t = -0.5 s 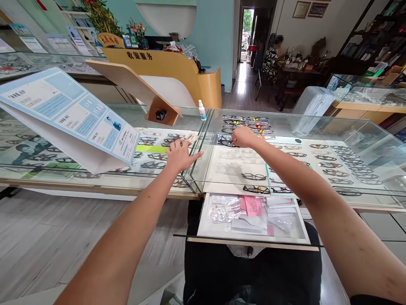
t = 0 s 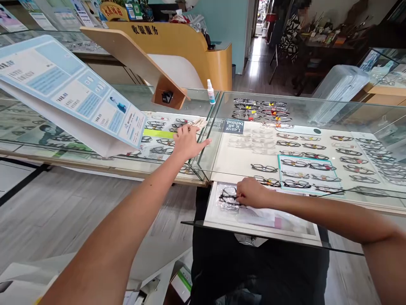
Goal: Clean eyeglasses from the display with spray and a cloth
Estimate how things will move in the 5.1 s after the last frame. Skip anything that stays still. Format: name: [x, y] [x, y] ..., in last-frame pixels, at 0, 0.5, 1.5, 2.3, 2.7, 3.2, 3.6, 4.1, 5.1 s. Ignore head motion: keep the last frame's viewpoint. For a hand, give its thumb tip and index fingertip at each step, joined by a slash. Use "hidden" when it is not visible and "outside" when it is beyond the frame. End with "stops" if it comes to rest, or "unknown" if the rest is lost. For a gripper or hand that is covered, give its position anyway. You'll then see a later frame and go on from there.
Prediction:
two round black eyeglasses: [230, 197] [221, 171] [221, 170] [225, 170] stops
two thin dark eyeglasses: [246, 114] [246, 114] [246, 114] [246, 114] [241, 113] [228, 120] [240, 202] [228, 151] [226, 153]
right hand: [238, 198]/[239, 201] [225, 174]/[227, 175] [224, 175]/[225, 176] [244, 121]/[245, 124] [244, 115]/[246, 116] [234, 119]/[234, 123] [249, 203]/[249, 208] [232, 154]/[232, 156] [228, 155]/[229, 157]

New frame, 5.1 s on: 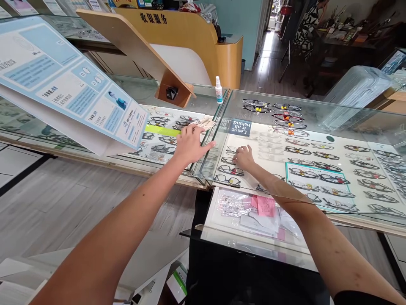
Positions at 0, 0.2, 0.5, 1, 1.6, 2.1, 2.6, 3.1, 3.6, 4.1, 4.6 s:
two black and yellow eyeglasses: [257, 106] [257, 106] [257, 106] [257, 106] [257, 106] [253, 105] [250, 102] [231, 233] [234, 156] [233, 140] [232, 140]
right hand: [233, 159]/[234, 161] [233, 158]/[234, 161] [233, 154]/[233, 152] [234, 155]/[232, 151] [219, 237]/[246, 237] [260, 108]/[260, 108] [256, 109]/[254, 107] [245, 222]/[228, 221] [243, 167]/[237, 160] [238, 146]/[235, 142] [236, 146]/[235, 140]

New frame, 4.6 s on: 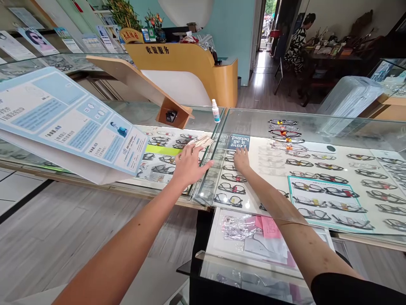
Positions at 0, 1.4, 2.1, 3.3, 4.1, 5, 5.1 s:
two light thin-framed eyeglasses: [288, 145] [286, 140] [274, 231] [269, 175] [274, 176] stops
two dark eyeglasses with red accents: [285, 132] [285, 132] [285, 132] [285, 132] [285, 132] [279, 127] [279, 126]
right hand: [237, 161]/[235, 155] [288, 144]/[286, 143] [291, 237]/[273, 227] [275, 178]/[273, 173] [269, 206]/[270, 208] [286, 128]/[281, 128] [289, 128]/[284, 126]

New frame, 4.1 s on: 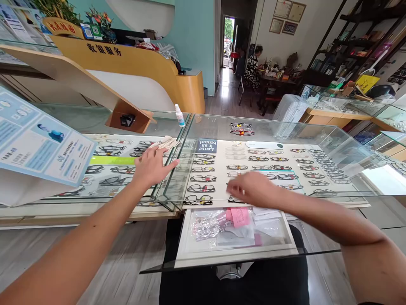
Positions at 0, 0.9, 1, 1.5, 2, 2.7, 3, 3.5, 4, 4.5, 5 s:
two dark eyeglasses with red accents: [242, 131] [236, 130] [236, 128] [212, 244] [226, 163] [234, 159] [234, 159] stops
dark eyeglasses with yellow temples: [240, 125] [240, 125] [240, 125] [240, 125] [240, 125] [240, 125] [240, 125] [240, 125] [240, 125] [236, 125] [205, 175]
right hand: [229, 189]/[231, 193] [242, 130]/[239, 130] [243, 129]/[240, 129] [224, 240]/[213, 245] [231, 167]/[226, 162] [238, 161]/[237, 160] [240, 163]/[237, 161] [222, 205]/[216, 205] [239, 149]/[234, 150] [240, 132]/[237, 129] [227, 187]/[206, 172]

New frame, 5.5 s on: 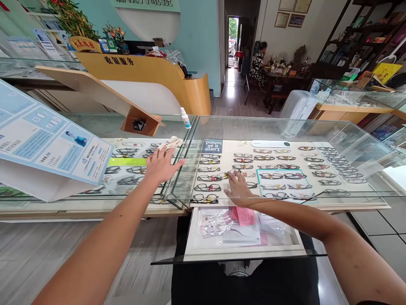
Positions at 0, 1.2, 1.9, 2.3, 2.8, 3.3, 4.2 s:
dark eyeglasses with yellow temples: [231, 175] [240, 151] [243, 149] stops
white drawer with clear bags and pink note: [244, 231] [244, 231] [241, 230] [236, 231] [237, 219] hidden hidden
hinged glass display panel: [261, 238] [261, 238] [260, 234] [261, 223] [266, 191] [270, 193] [270, 193]
left hand: [183, 157]/[173, 148] [182, 159]/[172, 149] [184, 158]/[174, 148] [181, 158]/[175, 153] [170, 154]/[167, 152] [152, 138]/[130, 128] [156, 135]/[150, 129]
right hand: [224, 189]/[227, 176] [233, 151]/[235, 153] [214, 269]/[209, 252] [267, 244]/[261, 219] [261, 202]/[267, 180] [262, 190]/[258, 175] [262, 190]/[258, 173]

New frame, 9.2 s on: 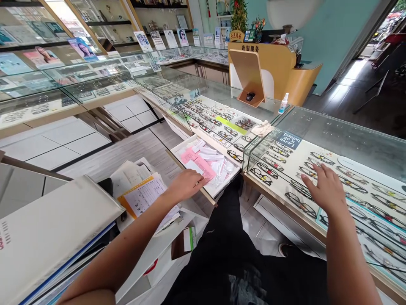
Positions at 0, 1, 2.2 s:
white drawer with many pink packets: [205, 166] [194, 171] [194, 171]
hinged glass display panel: [173, 157] [166, 167] [166, 167]
left hand: [209, 179]/[199, 190] [232, 155]/[237, 155] [234, 152]/[240, 152]

